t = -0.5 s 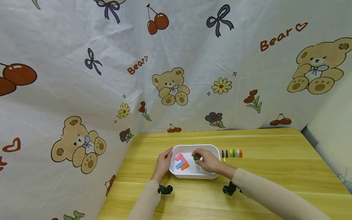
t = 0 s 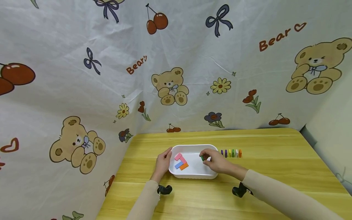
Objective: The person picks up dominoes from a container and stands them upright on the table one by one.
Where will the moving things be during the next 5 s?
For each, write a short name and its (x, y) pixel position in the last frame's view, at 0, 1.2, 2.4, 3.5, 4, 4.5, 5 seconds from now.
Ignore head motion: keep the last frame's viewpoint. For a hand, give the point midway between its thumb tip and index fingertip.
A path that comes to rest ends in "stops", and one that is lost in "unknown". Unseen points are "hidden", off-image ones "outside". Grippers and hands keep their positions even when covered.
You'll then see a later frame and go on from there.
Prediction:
dark green domino: (203, 158) (218, 155) (227, 157) (227, 160) stops
right hand: (204, 161) (220, 157) (230, 160) (229, 162) (229, 160) (227, 155) (218, 155)

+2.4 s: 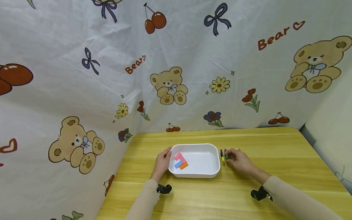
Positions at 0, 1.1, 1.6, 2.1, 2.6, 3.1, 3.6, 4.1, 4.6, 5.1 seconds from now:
right hand: (229, 159) (228, 161) (228, 159) (226, 154) (218, 154) (208, 156) (197, 160) (191, 160) (187, 161) (185, 164)

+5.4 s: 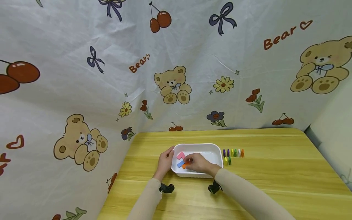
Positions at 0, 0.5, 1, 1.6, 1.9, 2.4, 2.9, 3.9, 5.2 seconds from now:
orange domino: (186, 165) (188, 166) (189, 167) (190, 167) (190, 166) (190, 162) (192, 160) (197, 160) (213, 151)
right hand: (187, 166) (189, 168) (190, 169) (191, 169) (191, 168) (191, 164) (193, 163) (198, 163) (214, 154)

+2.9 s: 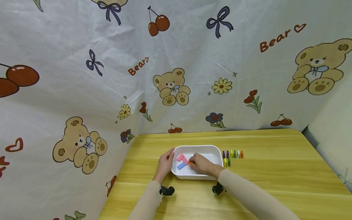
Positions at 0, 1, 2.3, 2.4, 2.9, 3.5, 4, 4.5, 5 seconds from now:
orange domino: (191, 162) (196, 161) (211, 153) (213, 152) (220, 151) (229, 151) (231, 154) (232, 158) (232, 160)
right hand: (192, 165) (197, 164) (213, 155) (214, 155) (221, 154) (230, 154) (233, 156) (234, 160) (234, 162)

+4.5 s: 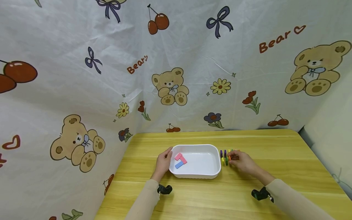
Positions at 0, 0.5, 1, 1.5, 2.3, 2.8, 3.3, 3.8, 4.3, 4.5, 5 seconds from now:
right hand: (231, 160) (231, 162) (232, 162) (232, 162) (232, 158) (224, 157) (215, 159) (204, 159) (198, 159) (195, 160) (190, 161)

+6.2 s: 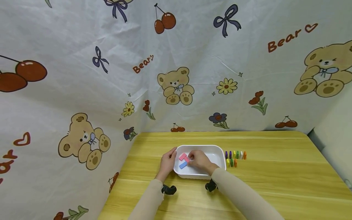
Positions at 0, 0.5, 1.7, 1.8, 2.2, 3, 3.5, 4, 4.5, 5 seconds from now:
pink domino: (188, 159) (189, 159) (189, 160) (189, 160) (190, 160) (192, 160) (200, 159) (208, 156) (220, 152) (230, 153)
right hand: (191, 162) (194, 161) (190, 161) (190, 162) (192, 161) (194, 162) (202, 162) (209, 160) (221, 155) (232, 156)

